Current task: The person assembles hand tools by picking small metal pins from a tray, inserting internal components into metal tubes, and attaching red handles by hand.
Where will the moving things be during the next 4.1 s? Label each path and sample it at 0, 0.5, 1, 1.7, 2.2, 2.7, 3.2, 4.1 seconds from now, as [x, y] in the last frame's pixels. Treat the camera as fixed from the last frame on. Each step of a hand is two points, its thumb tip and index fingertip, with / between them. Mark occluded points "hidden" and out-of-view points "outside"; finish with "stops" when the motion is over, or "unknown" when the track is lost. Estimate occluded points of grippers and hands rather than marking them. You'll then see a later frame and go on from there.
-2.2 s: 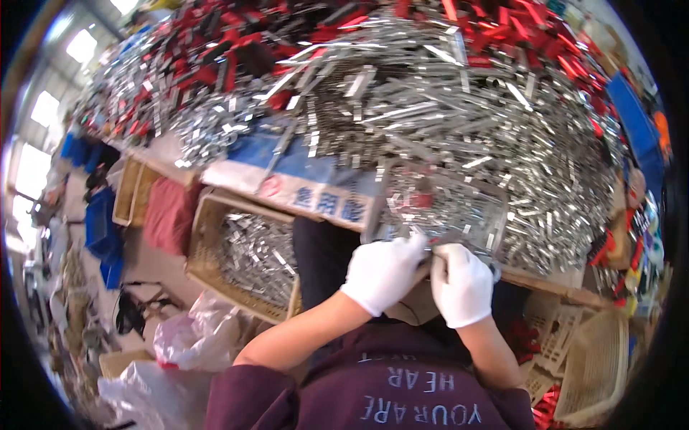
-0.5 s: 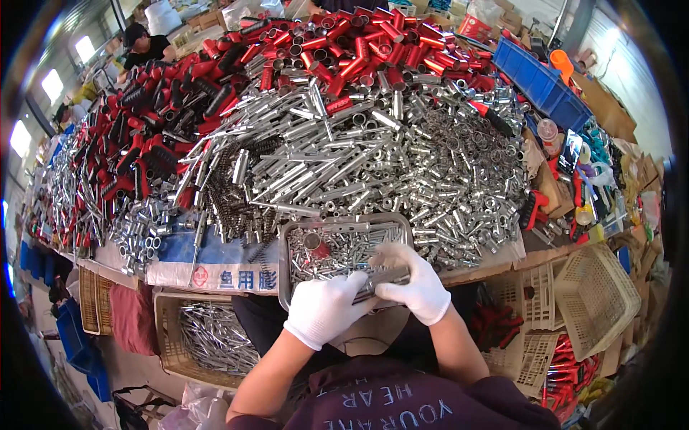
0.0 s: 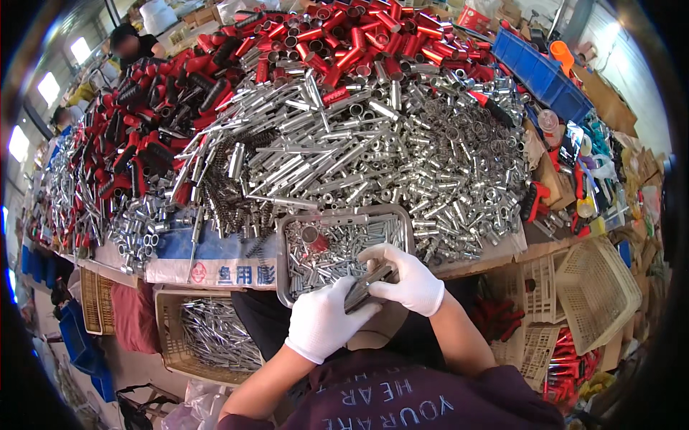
steel tube barrel assembly: [368, 286] [382, 260] [387, 255] [366, 286] [380, 304] hidden hidden hidden
red metal sleeve: [314, 239] [314, 239] [314, 239] [330, 245] [362, 269] [355, 271] [365, 271] [350, 274]
left hand: [373, 306]/[357, 280] [376, 284]/[363, 270] [380, 279]/[361, 262] [324, 234]/[318, 228] [337, 253]/[326, 242] [302, 235]/[300, 201] [326, 224]/[312, 218] [231, 216]/[238, 192]
right hand: [372, 288]/[364, 257] [388, 257]/[368, 251] [407, 244]/[386, 244] [348, 291]/[349, 296] [348, 298]/[350, 289] [343, 298]/[347, 289] [348, 294]/[354, 286] [335, 294]/[341, 282]

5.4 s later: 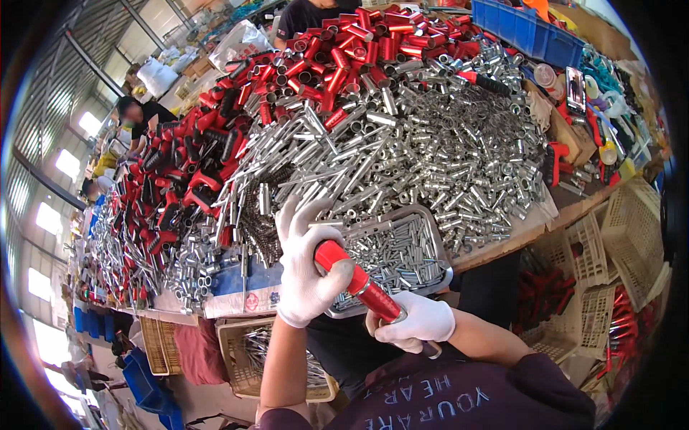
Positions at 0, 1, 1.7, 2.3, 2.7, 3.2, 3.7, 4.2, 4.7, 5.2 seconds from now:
steel tube barrel assembly: [415, 334] [422, 326] [409, 350] [400, 314] [428, 253] [432, 244] [432, 254] [432, 247] stops
red metal sleeve: [380, 302] [397, 282] [391, 306] [376, 292] [471, 261] [482, 263] [486, 260] [479, 253] [483, 256] [487, 260]
red and black pistol-grip handle: [332, 260] [359, 207] [374, 220] [360, 205] [516, 272] [517, 277] [517, 265] [504, 260] [523, 266] [520, 271]
small steel nozzle insert: hidden hidden hidden hidden hidden [380, 219] [392, 251] [385, 244] [389, 242] [394, 240]
left hand: [345, 266]/[339, 245] [352, 211]/[381, 210] [342, 231]/[384, 210] [317, 222]/[363, 198] [393, 169]/[386, 160] [376, 216]/[378, 215] [389, 249]/[391, 253] [378, 300]/[369, 288] [463, 195]/[460, 192] [405, 104]/[402, 102]
right hand: [376, 337]/[375, 333] [388, 316]/[384, 308] [390, 339]/[393, 349] [374, 334]/[385, 334] [416, 248]/[402, 238] [433, 239]/[416, 226] [439, 252]/[421, 240] [439, 248]/[420, 242] [423, 276]/[420, 263] [446, 242]/[429, 234]

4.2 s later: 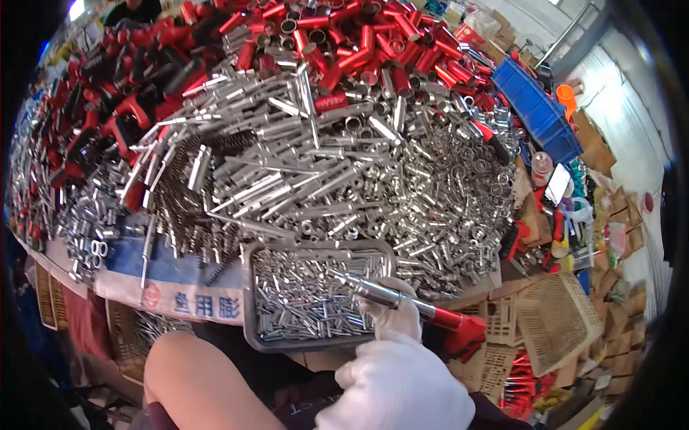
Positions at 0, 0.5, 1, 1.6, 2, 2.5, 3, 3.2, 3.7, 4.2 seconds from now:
steel tube barrel assembly: [396, 299] [399, 300] [401, 301] [395, 284] [402, 288] [411, 281] [414, 287] [409, 286] [414, 283] [414, 286]
red metal sleeve: [446, 319] [448, 323] [450, 327] [452, 300] [450, 302] [455, 301] [455, 304] [450, 302] [457, 298] [458, 299]
red and black pistol-grip handle: [469, 333] [480, 339] [479, 346] [483, 307] [483, 312] [480, 312] [481, 316] [477, 314] [481, 310] [485, 306]
small steel nozzle insert: [342, 278] [349, 278] [355, 278] hidden hidden hidden [366, 276] [358, 278] hidden hidden
short steel collar: hidden hidden [420, 112] [350, 292] [348, 290] [372, 265] [377, 273] [369, 273] [377, 271] [378, 276]
left hand: [377, 388]/[371, 375] [462, 266]/[457, 261] [429, 134]/[425, 130] [341, 292]/[346, 281] [348, 299]/[350, 281] [262, 316]/[236, 288] [104, 317]/[105, 303] [96, 304]/[100, 291] [83, 273]/[93, 263] [126, 322]/[124, 314]
right hand: [405, 303]/[382, 287] [376, 324]/[371, 306] [415, 300]/[394, 281] [408, 279]/[388, 264] [385, 292]/[385, 267] [404, 283]/[406, 263] [402, 288]/[403, 266] [395, 289]/[394, 266] [405, 283]/[403, 265] [405, 289]/[401, 285]

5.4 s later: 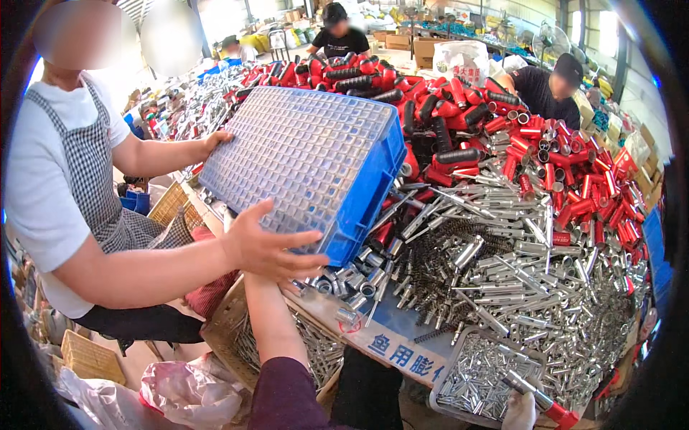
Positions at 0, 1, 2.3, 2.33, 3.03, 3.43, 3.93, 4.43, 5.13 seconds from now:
short steel collar: [515, 379] [517, 381] [516, 377] [515, 377] [504, 369] [504, 371] [505, 376] [504, 379] [498, 377]
left hand: [283, 228]/[291, 223] [234, 195]/[234, 195] [237, 192]/[230, 198] [236, 193]/[228, 200] [233, 208]/[228, 209] [260, 216]/[241, 218] [255, 216]/[243, 216] [255, 217]/[244, 217] [293, 270]/[285, 258]
right hand: [526, 394]/[524, 384] [530, 399]/[528, 389] [527, 395]/[524, 390] [527, 394]/[524, 389] [517, 384]/[513, 385] [516, 387]/[525, 372] [512, 389]/[521, 374] [512, 392]/[520, 376] [505, 394]/[511, 379]

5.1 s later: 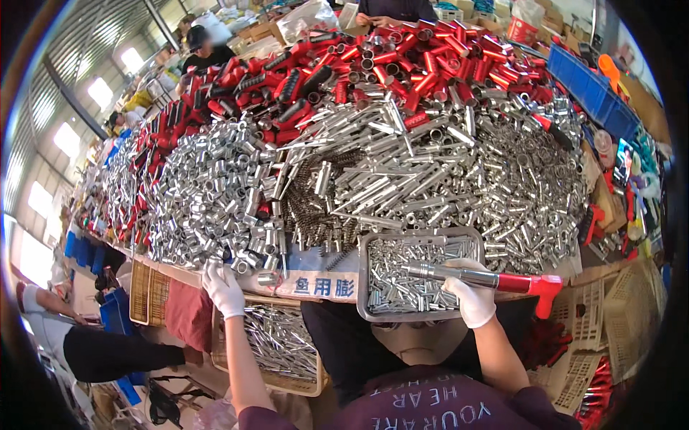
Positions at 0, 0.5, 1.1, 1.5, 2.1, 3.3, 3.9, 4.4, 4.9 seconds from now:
steel tube barrel assembly: [472, 276] [473, 277] [477, 267] [494, 264] [504, 258] [507, 260] [476, 271] [492, 285] [503, 300]
red metal sleeve: [514, 283] [513, 283] [519, 274] [530, 273] [538, 273] [540, 275] [519, 278] [532, 288] [543, 305]
red and black pistol-grip handle: [547, 289] [546, 290] [547, 284] [549, 283] [551, 281] [557, 289] [546, 285] [548, 295] [562, 315]
short steel collar: [431, 270] [431, 272] [444, 263] [466, 258] hidden [480, 252] [436, 265] hidden hidden
ribbed silver end sleeve: hidden hidden hidden hidden hidden hidden [189, 171] [445, 303] [453, 310]
left hand: [225, 268]/[215, 263] [308, 253]/[297, 236] [339, 249]/[327, 234] [261, 313]/[251, 316] [304, 307]/[298, 308] [329, 311]/[326, 316] [201, 169]/[179, 159] [448, 305]/[441, 292] [453, 315]/[457, 290]
right hand: [449, 282]/[449, 266] [448, 283]/[448, 268] [464, 270]/[463, 251] [489, 269]/[483, 247] [504, 262]/[496, 244] [499, 263]/[499, 243] [465, 274]/[465, 253] [492, 286]/[479, 271] [501, 299]/[489, 284]

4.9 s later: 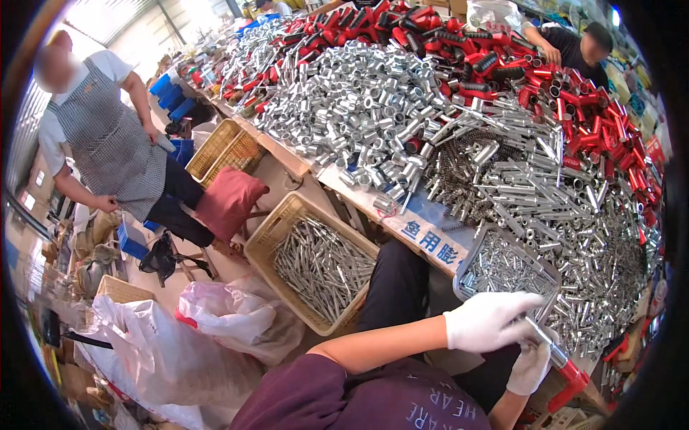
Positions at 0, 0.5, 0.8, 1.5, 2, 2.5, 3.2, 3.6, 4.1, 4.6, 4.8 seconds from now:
steel tube barrel assembly: [548, 346] [544, 351] [548, 358] [534, 384] [535, 393] [533, 381] [477, 371] [454, 335] hidden hidden hidden
red metal sleeve: [570, 370] [568, 371] [572, 376] [568, 384] [570, 389] [566, 384] [491, 393] [461, 345] hidden hidden hidden
red and black pistol-grip handle: [575, 387] [577, 383] [583, 388] [597, 387] [598, 388] [596, 390] [507, 420] [471, 357] [462, 352] hidden hidden
ribbed silver end sleeve: [527, 324] [520, 326] [523, 333] [504, 381] [503, 393] [505, 378] [464, 356] hidden hidden hidden hidden
left hand: [526, 327]/[540, 309] [512, 322]/[534, 285] [524, 352]/[546, 302] [493, 391]/[493, 373] [497, 409]/[486, 411] [499, 385]/[497, 372] [460, 360]/[469, 358] [441, 276]/[451, 279] [434, 282]/[444, 284] [418, 284]/[430, 287] [429, 287]/[435, 290]
right hand: [549, 343]/[546, 326] [537, 346]/[539, 332] [536, 352]/[540, 339] [519, 376]/[519, 378] [517, 384]/[516, 388] [519, 371]/[519, 377] [529, 408]/[522, 391] [462, 359]/[472, 354] [456, 348]/[464, 345] [442, 335]/[447, 330] [428, 324]/[431, 315]

